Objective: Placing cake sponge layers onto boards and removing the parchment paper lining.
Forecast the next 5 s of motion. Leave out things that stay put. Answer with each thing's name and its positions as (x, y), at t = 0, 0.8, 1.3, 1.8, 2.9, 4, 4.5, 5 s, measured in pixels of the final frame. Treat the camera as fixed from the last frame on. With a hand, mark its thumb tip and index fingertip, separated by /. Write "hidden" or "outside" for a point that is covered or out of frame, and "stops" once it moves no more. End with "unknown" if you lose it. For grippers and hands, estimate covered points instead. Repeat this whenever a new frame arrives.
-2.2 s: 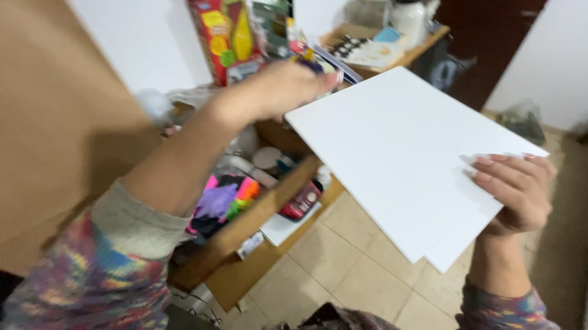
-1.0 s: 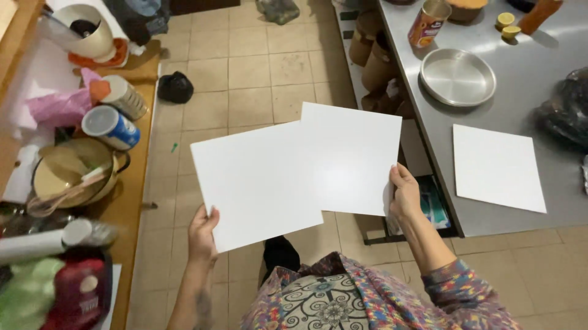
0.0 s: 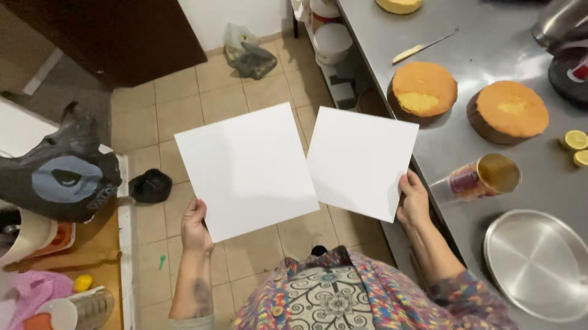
white square cake board: (248, 171) outside outside outside outside stops
white square cake board: (362, 162) (380, 36) (430, 24) (400, 53) (391, 46) outside stops
thin yellow sponge cake layer: (408, 82) (408, 82) (408, 82) (408, 82) (393, 59) (404, 28) (406, 10) (391, 7)
left hand: (202, 200)/(206, 192) outside outside outside outside outside outside outside
right hand: (403, 174)/(397, 167) (401, 37)/(402, 33) (444, 22)/(447, 21) (412, 45)/(413, 47) (402, 34)/(409, 39) outside outside outside

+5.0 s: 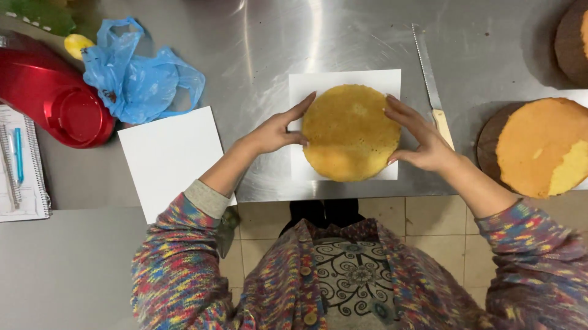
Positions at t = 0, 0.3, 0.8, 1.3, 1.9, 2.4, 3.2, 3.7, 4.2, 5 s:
white square cake board: (345, 126) (345, 126) (345, 126) (345, 126) (317, 136) (304, 139) (274, 138) stops
thin yellow sponge cake layer: (350, 133) (346, 126) (348, 125) (349, 127) (318, 135) (298, 130) (272, 137) stops
serrated knife with cream handle: (433, 92) (433, 92) (433, 92) (433, 92) (421, 107) outside outside stops
left hand: (306, 145)/(313, 93) (309, 142)/(314, 90) (302, 142)/(300, 92) (330, 153)/(333, 134) (327, 170)/(333, 138) (366, 155)/(365, 116) (422, 69)/(394, 34) (498, 108)/(524, 77) (444, 129)/(453, 97) (381, 241)/(394, 220)
right hand: (389, 163)/(386, 111) (382, 161)/(378, 110) (392, 158)/(410, 110) (370, 156)/(368, 131) (428, 146)/(440, 131) outside outside outside outside (460, 225)/(443, 209)

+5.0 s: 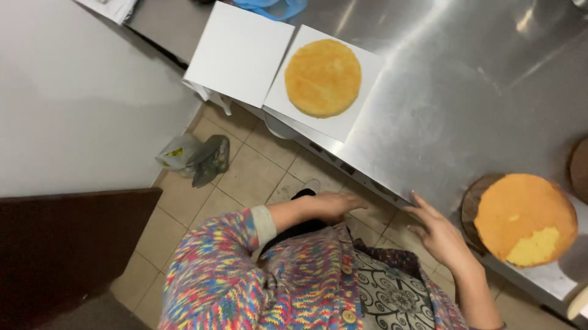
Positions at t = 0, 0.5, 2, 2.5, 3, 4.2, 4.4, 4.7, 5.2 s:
blue plastic bag: (271, 6) (271, 6) outside outside outside outside stops
black disposable glove: hidden hidden hidden hidden outside (439, 5) (449, 11) (473, 38) (473, 38)
black disposable glove: hidden hidden hidden hidden outside (447, 16) (473, 25) (495, 57) (495, 57)
left hand: (342, 217)/(364, 205) (261, 87)/(266, 80) outside outside outside outside outside outside outside
right hand: (414, 226)/(410, 207) (303, 88)/(307, 73) outside outside outside outside outside outside (433, 3)/outside

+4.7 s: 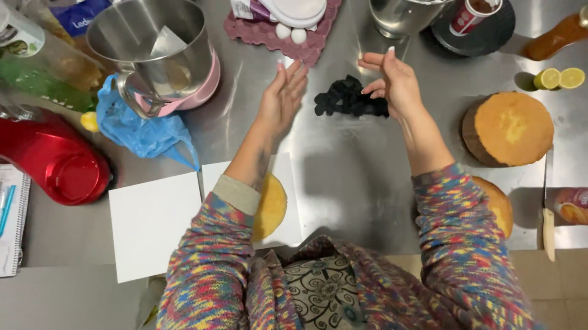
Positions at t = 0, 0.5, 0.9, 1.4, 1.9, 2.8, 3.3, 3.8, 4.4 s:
left hand: (281, 70)/(301, 62) (283, 127)/(330, 99) (330, 273)/(379, 201) outside outside outside outside outside outside
right hand: (392, 53)/(365, 60) (304, 161)/(327, 114) (345, 262)/(363, 214) outside outside outside outside outside outside

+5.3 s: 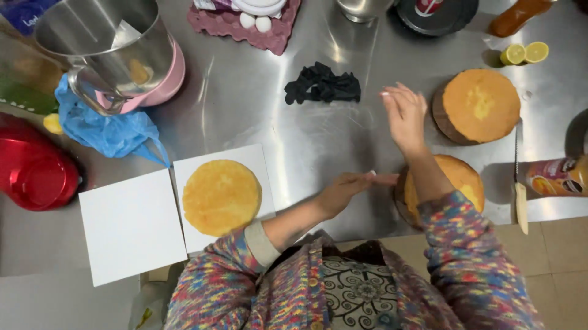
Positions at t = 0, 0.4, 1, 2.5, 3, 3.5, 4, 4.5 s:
black disposable glove: (340, 87) (339, 79) (416, 112) (502, 168) (505, 278) outside outside outside
left hand: (369, 172)/(385, 177) (322, 88)/(322, 103) (430, 91)/(426, 69) (427, 124)/(424, 82) (557, 226)/(525, 218) outside outside outside
right hand: (388, 98)/(381, 96) (349, 75)/(362, 76) (438, 87)/(442, 77) (524, 137)/(531, 127) outside outside/(571, 322) outside outside

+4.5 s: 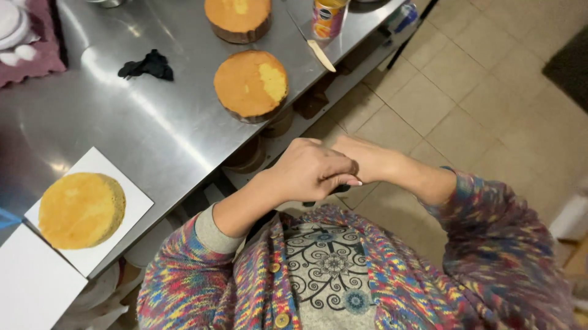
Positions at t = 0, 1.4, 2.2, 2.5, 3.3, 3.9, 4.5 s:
left hand: (354, 187)/(349, 178) outside outside outside outside outside outside
right hand: (337, 187)/(342, 171) outside outside outside outside outside outside

